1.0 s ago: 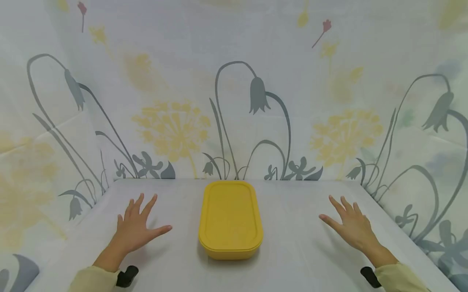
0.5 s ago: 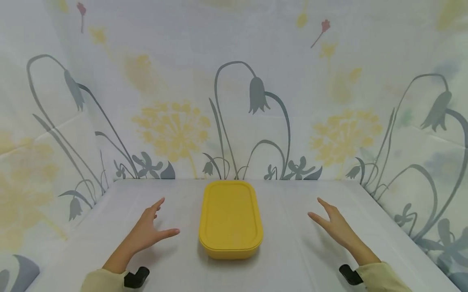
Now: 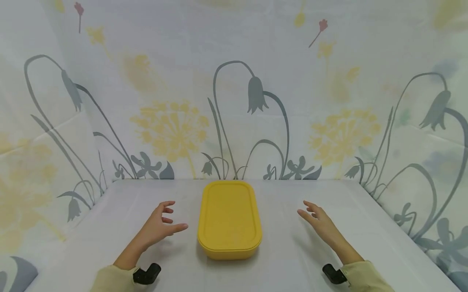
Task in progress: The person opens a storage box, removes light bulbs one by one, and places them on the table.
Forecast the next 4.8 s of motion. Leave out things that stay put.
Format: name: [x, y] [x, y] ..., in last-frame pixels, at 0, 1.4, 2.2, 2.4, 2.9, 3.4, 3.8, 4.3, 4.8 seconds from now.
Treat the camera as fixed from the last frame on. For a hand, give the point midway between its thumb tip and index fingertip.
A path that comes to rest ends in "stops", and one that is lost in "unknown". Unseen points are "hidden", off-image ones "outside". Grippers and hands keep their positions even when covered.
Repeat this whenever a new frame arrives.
yellow plastic box lid: [230, 215] [230, 215] [230, 215] [230, 215] [228, 212] [221, 204] [207, 200] [187, 200] [166, 202]
left hand: [183, 212] [207, 216] [207, 216] [207, 215] [204, 212] [196, 205] [182, 203] [162, 203] [139, 205]
right hand: [302, 205] [267, 210] [259, 214] [259, 214] [258, 210] [251, 204] [238, 201] [220, 203] [197, 206]

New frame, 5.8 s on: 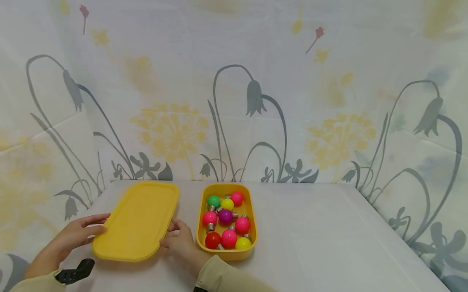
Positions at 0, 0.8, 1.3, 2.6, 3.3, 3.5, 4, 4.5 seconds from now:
yellow plastic box lid: [140, 220] [144, 231] stops
left hand: [114, 220] [120, 235] [130, 225] [202, 219] stops
right hand: [167, 229] [170, 238] [166, 228] [206, 188] [213, 192] [215, 194] [215, 201] [213, 205]

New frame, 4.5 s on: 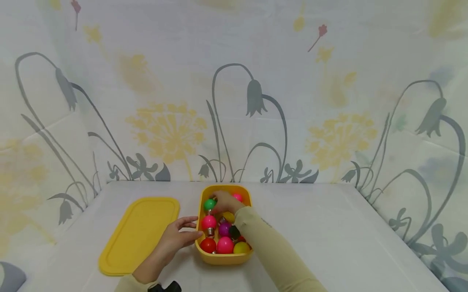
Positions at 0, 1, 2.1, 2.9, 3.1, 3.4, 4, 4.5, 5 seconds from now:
green light bulb: [210, 206] [220, 192] [245, 197] [266, 201] [269, 201] [268, 204] stops
right hand: [212, 206] [223, 190] [248, 196] [268, 198] [271, 199] [271, 203] [270, 207] [269, 195] [257, 186]

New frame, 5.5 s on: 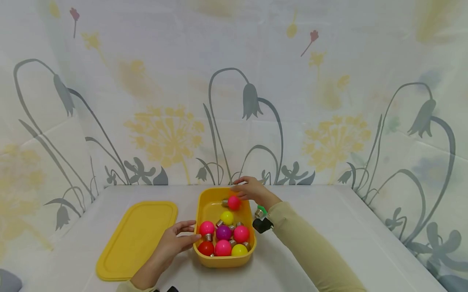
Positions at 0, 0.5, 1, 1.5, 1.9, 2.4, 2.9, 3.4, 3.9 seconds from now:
pink light bulb: [233, 203] [232, 203] [209, 209] [208, 211] [207, 209] [207, 203] [216, 201] [226, 200] [236, 199]
right hand: [235, 186] [226, 191] [218, 205] [212, 209] [210, 207] [211, 201] [220, 199] [231, 200] [241, 197]

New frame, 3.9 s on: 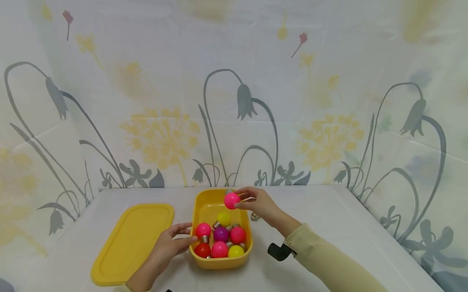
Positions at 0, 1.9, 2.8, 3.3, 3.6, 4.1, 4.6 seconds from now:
pink light bulb: [232, 200] [272, 208] [271, 215] stops
right hand: [237, 198] [277, 209] [277, 213] [282, 201] [279, 195] [271, 191] [258, 190]

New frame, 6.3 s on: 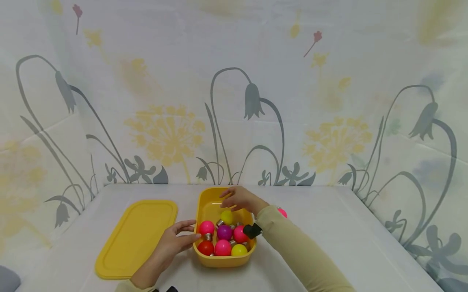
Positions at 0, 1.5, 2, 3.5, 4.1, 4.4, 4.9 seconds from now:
yellow light bulb: [226, 217] [224, 206] [236, 202] [288, 214] [298, 210] [296, 214] [296, 215]
right hand: [223, 201] [229, 203] [241, 201] [291, 212] [302, 209] [300, 211] [297, 213]

